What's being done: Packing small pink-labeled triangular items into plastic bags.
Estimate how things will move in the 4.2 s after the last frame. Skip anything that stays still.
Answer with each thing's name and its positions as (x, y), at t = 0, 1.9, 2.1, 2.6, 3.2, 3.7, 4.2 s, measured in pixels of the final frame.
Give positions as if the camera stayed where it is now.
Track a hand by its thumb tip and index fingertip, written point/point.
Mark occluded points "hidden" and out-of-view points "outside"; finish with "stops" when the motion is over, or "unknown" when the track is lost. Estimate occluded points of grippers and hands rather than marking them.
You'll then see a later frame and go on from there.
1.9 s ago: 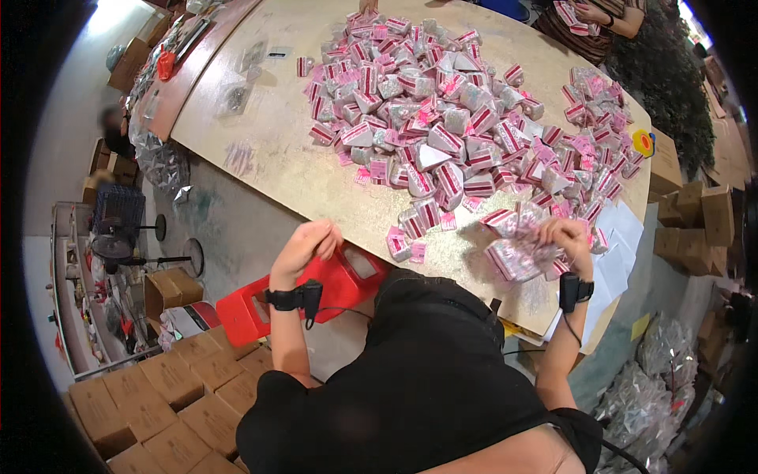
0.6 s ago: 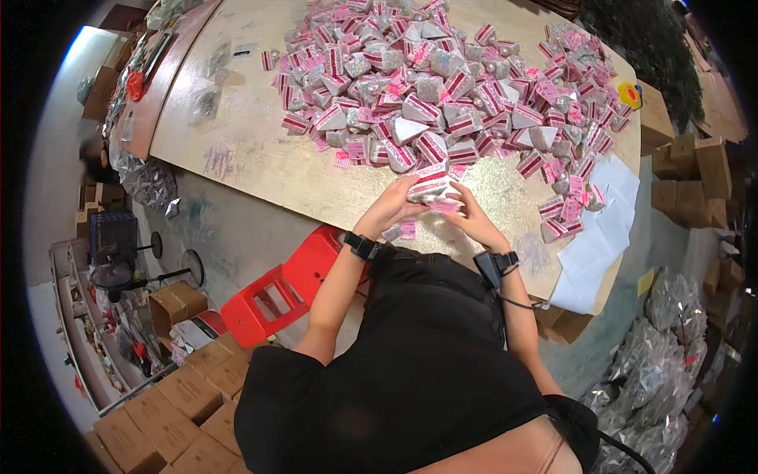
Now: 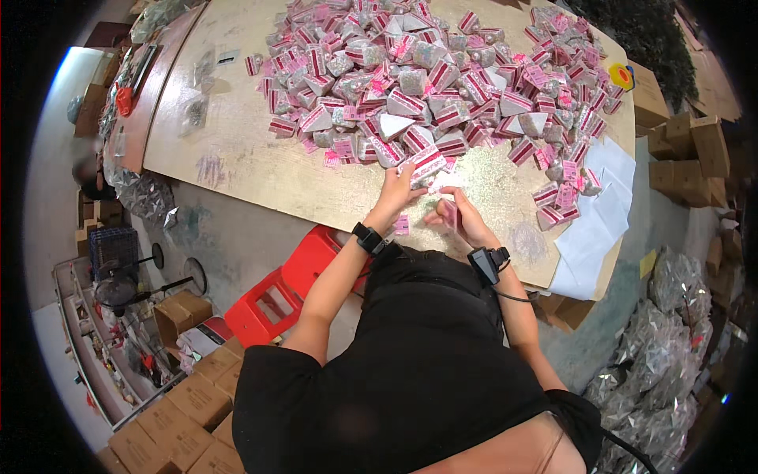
bunch of pink-labeled silver triangular ornaments: (429, 175) (389, 211) (393, 212) (384, 206) (363, 182) (359, 187) (365, 196)
left hand: (409, 162)/(420, 165) (379, 195)/(378, 189) (383, 200)/(380, 195) (385, 222)/(380, 200) (377, 194)/(382, 186) (368, 192)/(362, 190) (378, 193)/(376, 187)
right hand: (455, 188)/(436, 191) (410, 222)/(403, 210) (410, 220)/(408, 209) (389, 213)/(384, 210) (440, 182)/(454, 170) (428, 180)/(435, 182) (397, 197)/(408, 184)

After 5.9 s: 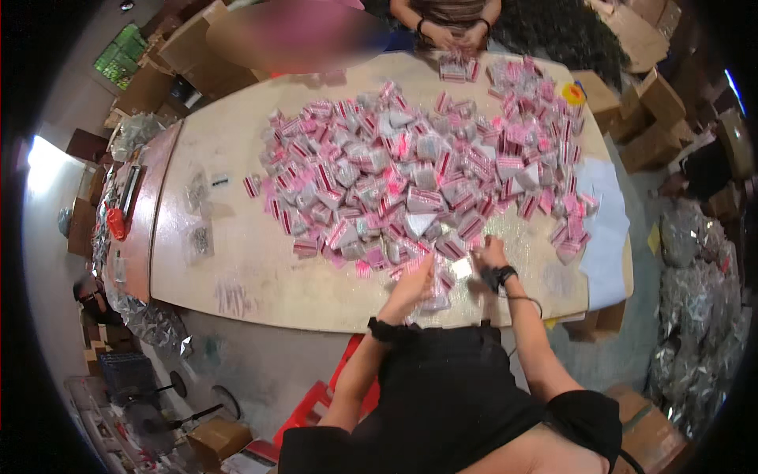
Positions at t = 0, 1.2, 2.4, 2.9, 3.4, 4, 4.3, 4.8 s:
bunch of pink-labeled silver triangular ornaments: (434, 288) (431, 295) (427, 297) (430, 297) (426, 307) (413, 290) (421, 296) (431, 286)
left hand: (430, 257)/(428, 276) (420, 254)/(437, 271) (439, 268)/(439, 264) (446, 298)/(446, 279) (444, 288)/(442, 280) (425, 274)/(421, 273) (436, 267)/(436, 270) (451, 260)/(451, 261)
right hand: (473, 245)/(483, 236) (464, 253)/(462, 244) (453, 269)/(467, 253) (479, 293)/(469, 293) (435, 277)/(438, 269) (462, 210)/(474, 198) (471, 246)/(472, 242) (455, 287)/(451, 266)

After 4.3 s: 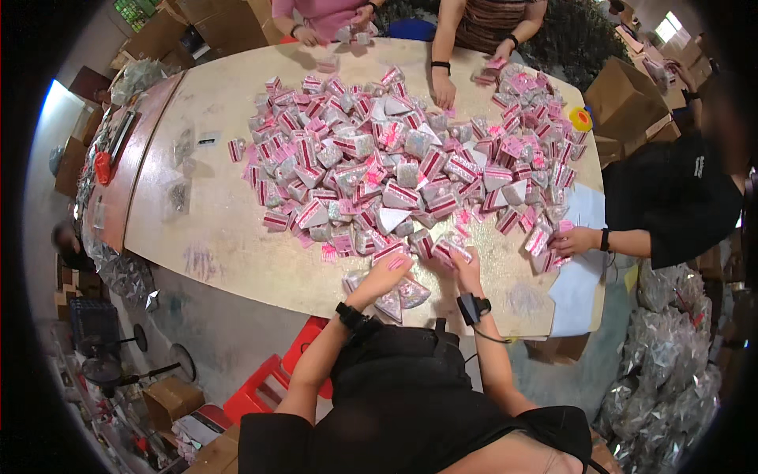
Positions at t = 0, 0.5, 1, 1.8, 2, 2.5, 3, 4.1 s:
bunch of pink-labeled silver triangular ornaments: (391, 288) (403, 281) (399, 293) (402, 288) (402, 286) (404, 288) (398, 293) (358, 286)
left hand: (413, 263)/(412, 265) (429, 260)/(429, 260) (419, 297)/(418, 279) (426, 304)/(441, 278) (425, 302)/(441, 276) (431, 303)/(446, 273) (424, 273)/(434, 261) (367, 248)/(370, 236)
right hand: (453, 250)/(456, 246) (427, 288)/(428, 266) (420, 293)/(423, 284) (435, 298)/(430, 294) (438, 292)/(433, 292) (441, 295)/(433, 286) (422, 294)/(424, 262) (370, 294)/(372, 247)

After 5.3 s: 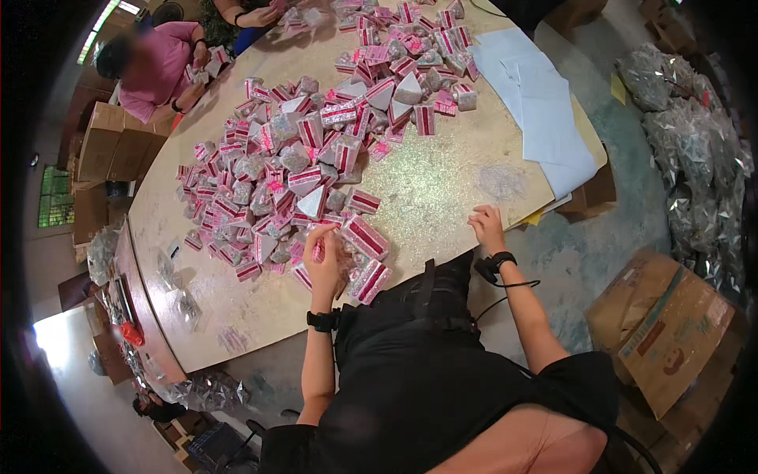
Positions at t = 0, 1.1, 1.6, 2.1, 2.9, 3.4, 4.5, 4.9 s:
bunch of pink-labeled silver triangular ornaments: (352, 257) (355, 273) (345, 279) (343, 284) (346, 289) stops
left hand: (330, 235)/(333, 230) (353, 237)/(340, 208) (344, 245)/(336, 238) (341, 254)/(333, 244) (355, 257)/(344, 248) (366, 268)/(346, 252) (354, 264)/(346, 241) (358, 265)/(344, 247)
right hand: (470, 222)/(472, 219) (349, 257)/(348, 250) (337, 268)/(342, 262) (336, 269)/(342, 264) (340, 268)/(343, 261) (353, 272)/(349, 266) (348, 264)/(352, 259) (350, 267)/(355, 265)

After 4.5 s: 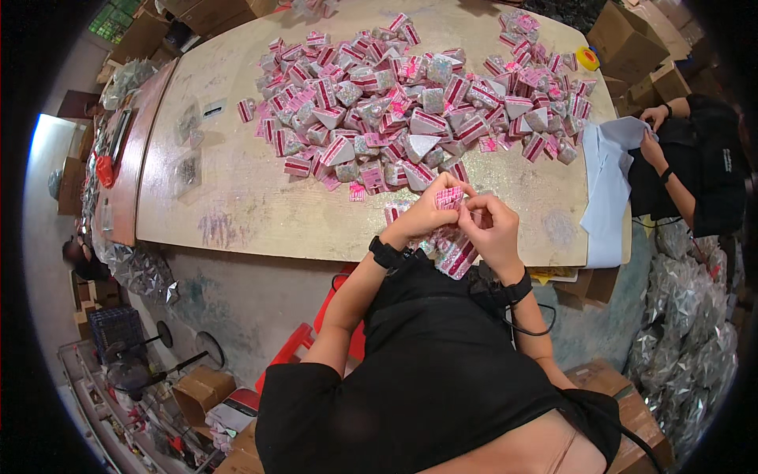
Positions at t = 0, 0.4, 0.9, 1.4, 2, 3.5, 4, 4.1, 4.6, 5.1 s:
bunch of pink-labeled silver triangular ornaments: (444, 233) (443, 236) (444, 233) (446, 230) (438, 238) (444, 239) (436, 230) (437, 230) (445, 232) (442, 215)
left hand: (461, 215)/(463, 191) (467, 216)/(462, 194) (472, 223)/(463, 196) (458, 181)/(464, 183) (464, 198)/(475, 193) (466, 201)/(470, 195) (461, 224)/(465, 206) (468, 228)/(466, 210) (472, 212)/(468, 227) (432, 182)/(446, 194)
right hand: (462, 210)/(470, 207) (460, 213)/(464, 215) (460, 217)/(463, 219) (462, 220)/(478, 170) (453, 232)/(451, 177) (469, 211)/(475, 207) (467, 229)/(475, 224) (467, 231)/(476, 226) (469, 231)/(478, 226) (499, 242)/(496, 235)

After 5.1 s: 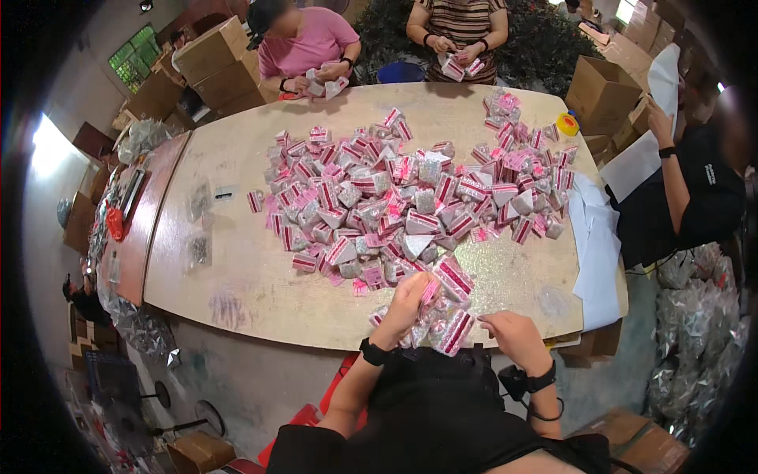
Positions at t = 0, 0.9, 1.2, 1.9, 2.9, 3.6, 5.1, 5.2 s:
bunch of pink-labeled silver triangular ornaments: (435, 308) (484, 293) (502, 276) (498, 268) (539, 269) (520, 288) (496, 293) (482, 294)
left hand: (424, 280)/(437, 289) (482, 271)/(487, 278) (490, 256)/(492, 256) (506, 268)/(512, 275) (556, 301)/(578, 288) (487, 296)/(483, 294) (466, 298)/(469, 302) (464, 273)/(472, 279)
right hand: (488, 326)/(484, 321) (535, 319)/(534, 317) (516, 287)/(511, 281) (515, 284)/(510, 282) (563, 285)/(566, 279) (523, 297)/(520, 297) (493, 303)/(490, 304) (495, 306)/(491, 306)

